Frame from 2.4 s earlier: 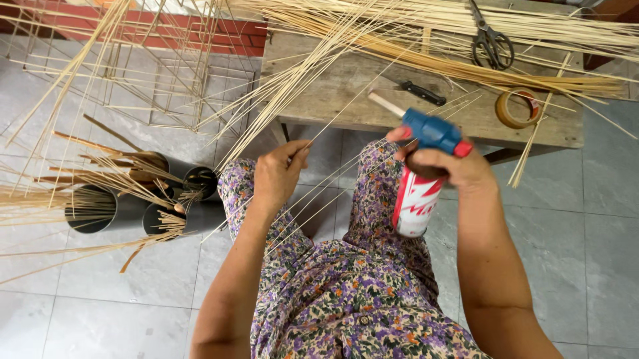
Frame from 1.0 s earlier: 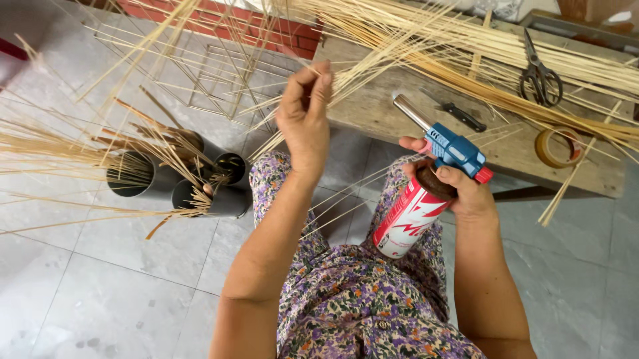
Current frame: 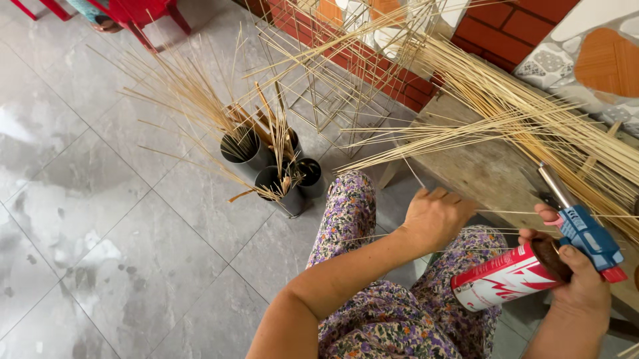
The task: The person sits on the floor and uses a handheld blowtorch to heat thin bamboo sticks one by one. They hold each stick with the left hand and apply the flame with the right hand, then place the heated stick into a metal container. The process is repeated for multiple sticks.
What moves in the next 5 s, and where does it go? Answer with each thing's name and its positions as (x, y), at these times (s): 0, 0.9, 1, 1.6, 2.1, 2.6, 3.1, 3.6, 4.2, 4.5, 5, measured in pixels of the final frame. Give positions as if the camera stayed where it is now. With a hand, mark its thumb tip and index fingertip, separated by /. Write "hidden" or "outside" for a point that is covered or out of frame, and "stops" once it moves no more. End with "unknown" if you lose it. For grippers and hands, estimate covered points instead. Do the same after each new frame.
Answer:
blue blowtorch with red and white gas can: (544, 261) (533, 272) (538, 272) (565, 268) (596, 263) (611, 256) (582, 270) (563, 281) (549, 278) (545, 279) (504, 281)
thin bamboo stick: (509, 211) (444, 186) (448, 186) (449, 188) (446, 192) (443, 192) (456, 158) hidden hidden hidden hidden
thin bamboo stick: (469, 227) (469, 227) (469, 227) (469, 227) (469, 227) (469, 227) (469, 227) (469, 227) (456, 204) (450, 208) (439, 181)
thin bamboo stick: (501, 233) (501, 233) (501, 233) (501, 233) (501, 233) (501, 233) (501, 233) (501, 233) (485, 208) (478, 224) (488, 214)
left hand: (462, 218)/(469, 209) (447, 189)/(448, 183) (447, 190)/(448, 184) (442, 193)/(441, 187) (438, 197)/(438, 189) (434, 198)/(435, 190) (450, 165)/(450, 160) (469, 171)/(467, 160) (420, 215)/(417, 216) (421, 214)/(419, 211) (420, 197)/(423, 195)
right hand: (563, 250)/(556, 224) (534, 264)/(536, 229) (539, 260)/(541, 227) (578, 257)/(583, 216) (616, 247)/(621, 211) outside (604, 257)/(614, 226) (578, 269)/(575, 243) (569, 267)/(570, 236) (560, 267)/(557, 237) (492, 274)/(486, 237)

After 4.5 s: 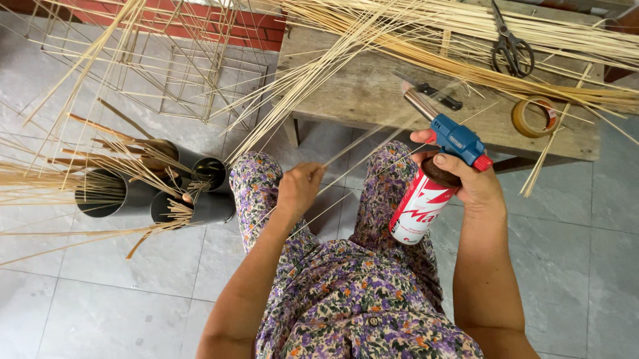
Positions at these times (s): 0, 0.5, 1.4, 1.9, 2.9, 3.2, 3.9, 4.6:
blue blowtorch with red and white gas can: (435, 177) (402, 200) (460, 144) (504, 109) (422, 171) (445, 151) (393, 168) (400, 165)
thin bamboo stick: (351, 146) (324, 129) (341, 121) (347, 115) (331, 122) (323, 115) (234, 174) (309, 154)
left hand: (324, 168)/(322, 166) (307, 157)/(310, 152) (299, 169)/(302, 159) (294, 171)/(298, 162) (295, 167)/(297, 157) (293, 161)/(295, 148) (346, 134)/(347, 124) (308, 160)/(310, 151)
right hand: (440, 161)/(430, 134) (390, 199)/(373, 167) (467, 122)/(460, 95) (525, 80)/(520, 59) (414, 163)/(401, 129) (452, 127)/(445, 96) (402, 144)/(383, 120) (404, 150)/(388, 112)

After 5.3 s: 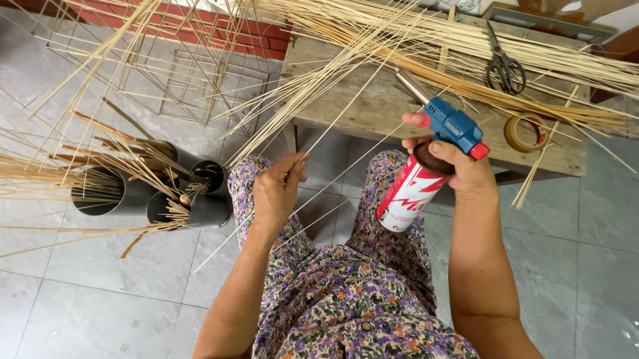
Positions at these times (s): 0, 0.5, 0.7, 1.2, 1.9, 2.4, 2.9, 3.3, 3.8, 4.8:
blue blowtorch with red and white gas can: (427, 166) (430, 160) (439, 148) (418, 172) (414, 160) (431, 176) (437, 185) (409, 205) (423, 184) (456, 150)
thin bamboo stick: (310, 151) (310, 152) (310, 153) (310, 157) (310, 163) hidden hidden hidden hidden hidden
thin bamboo stick: (364, 154) (364, 154) (364, 154) (364, 154) (364, 154) (364, 154) (344, 163) (318, 141) (320, 146) (322, 145)
left hand: (303, 162)/(304, 154) (302, 165)/(304, 156) (302, 166)/(305, 158) (304, 168)/(308, 162) (303, 172)/(308, 163) (319, 96)/(309, 75) (327, 179)/(325, 177) (302, 161)/(301, 155) (300, 169)/(299, 163) (295, 175)/(296, 165)
right hand: (435, 149)/(428, 112) (434, 143)/(426, 106) (450, 126)/(439, 99) (421, 158)/(414, 117) (419, 136)/(412, 111) (440, 157)/(430, 132) (447, 165)/(437, 138) (403, 197)/(389, 161) (423, 169)/(412, 139) (465, 129)/(460, 103)

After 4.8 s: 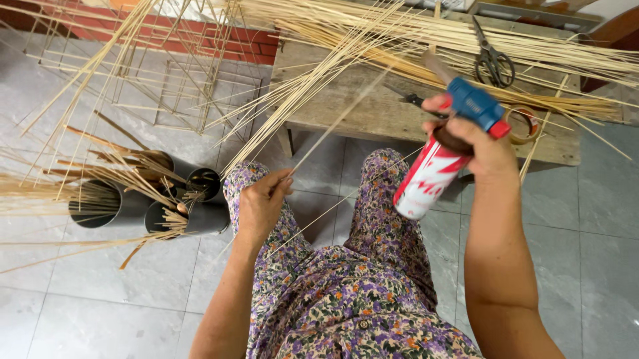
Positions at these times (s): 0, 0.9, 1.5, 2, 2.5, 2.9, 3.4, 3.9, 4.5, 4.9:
blue blowtorch with red and white gas can: (446, 148) (393, 202) (446, 130) (431, 146) (373, 181) (382, 169) (384, 174) (390, 186) (423, 158) (433, 143)
thin bamboo stick: (312, 151) (307, 150) (314, 160) (255, 119) (282, 104) (335, 140) (301, 154) (296, 156) (299, 157) (299, 161)
left hand: (289, 181)/(289, 170) (298, 169)/(303, 163) (295, 183)/(302, 175) (264, 141)/(269, 132) (282, 109)/(279, 102) (337, 165)/(339, 152) (298, 167)/(301, 159) (292, 170)/(295, 163) (287, 180)/(290, 172) (287, 181)/(290, 173)
right hand: (453, 126)/(447, 100) (383, 200)/(366, 167) (453, 105)/(444, 85) (440, 122)/(431, 93) (379, 161)/(362, 129) (385, 150)/(376, 121) (389, 158)/(375, 124) (386, 173)/(373, 139) (426, 140)/(418, 107) (440, 123)/(435, 92)

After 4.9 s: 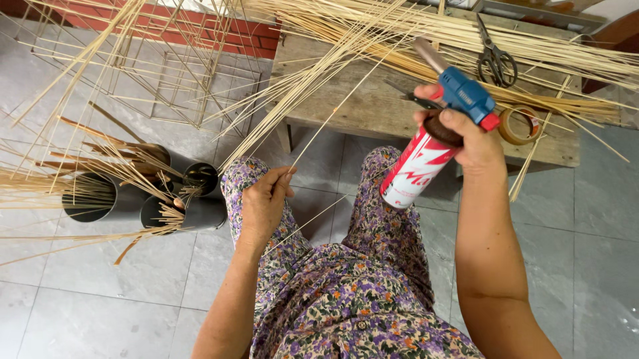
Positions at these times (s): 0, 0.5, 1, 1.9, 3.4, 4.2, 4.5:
blue blowtorch with red and white gas can: (437, 138) (442, 126) (438, 135) (424, 161) (437, 137) (438, 134) (425, 151)
thin bamboo stick: (303, 153) (303, 151) (303, 153) (297, 158) (309, 166) (313, 167) (304, 167)
left hand: (289, 174)/(292, 166) (289, 174)/(292, 167) (289, 175)/(293, 168) (287, 176)/(288, 167) (295, 182)/(296, 174) stops
right hand: (445, 117)/(440, 86) (451, 103)/(444, 78) (445, 113)/(437, 82) (423, 147)/(411, 110) (439, 113)/(434, 90) (450, 110)/(441, 87) (431, 133)/(424, 100)

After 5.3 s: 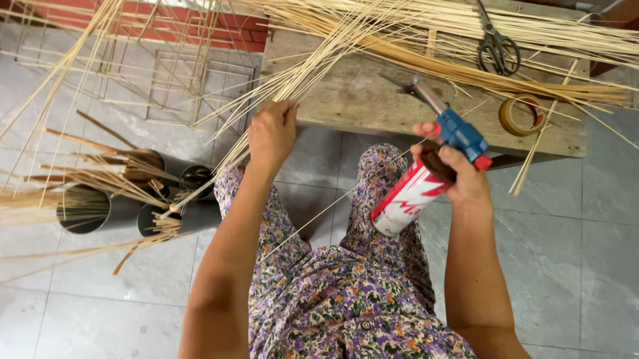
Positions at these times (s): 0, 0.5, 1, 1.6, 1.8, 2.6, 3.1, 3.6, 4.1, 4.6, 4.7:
blue blowtorch with red and white gas can: (431, 172) (442, 187) (414, 193) (375, 199) (389, 185) (435, 151) (462, 128) (480, 115) (412, 181) (379, 204) (385, 196)
thin bamboo stick: (370, 177) (370, 177) (307, 147) (301, 134) (309, 129) (324, 127) (330, 135) (334, 139) (324, 130) (311, 129) (311, 129)
left hand: (293, 108)/(293, 104) (338, 137)/(330, 119) (289, 181)/(297, 176) (274, 178)/(279, 171) (273, 182)/(279, 173) (274, 193)/(281, 184) (276, 200)/(282, 191) (275, 205)/(281, 195) (277, 192)/(284, 183) (284, 179)/(290, 170) (285, 180)/(293, 172)
right hand: (445, 152)/(433, 128) (458, 168)/(443, 145) (414, 181)/(401, 151) (365, 196)/(351, 164) (382, 175)/(370, 143) (439, 133)/(430, 104) (470, 105)/(470, 76) (495, 86)/(492, 66) (407, 172)/(391, 141) (370, 202)/(351, 172) (377, 189)/(361, 158)

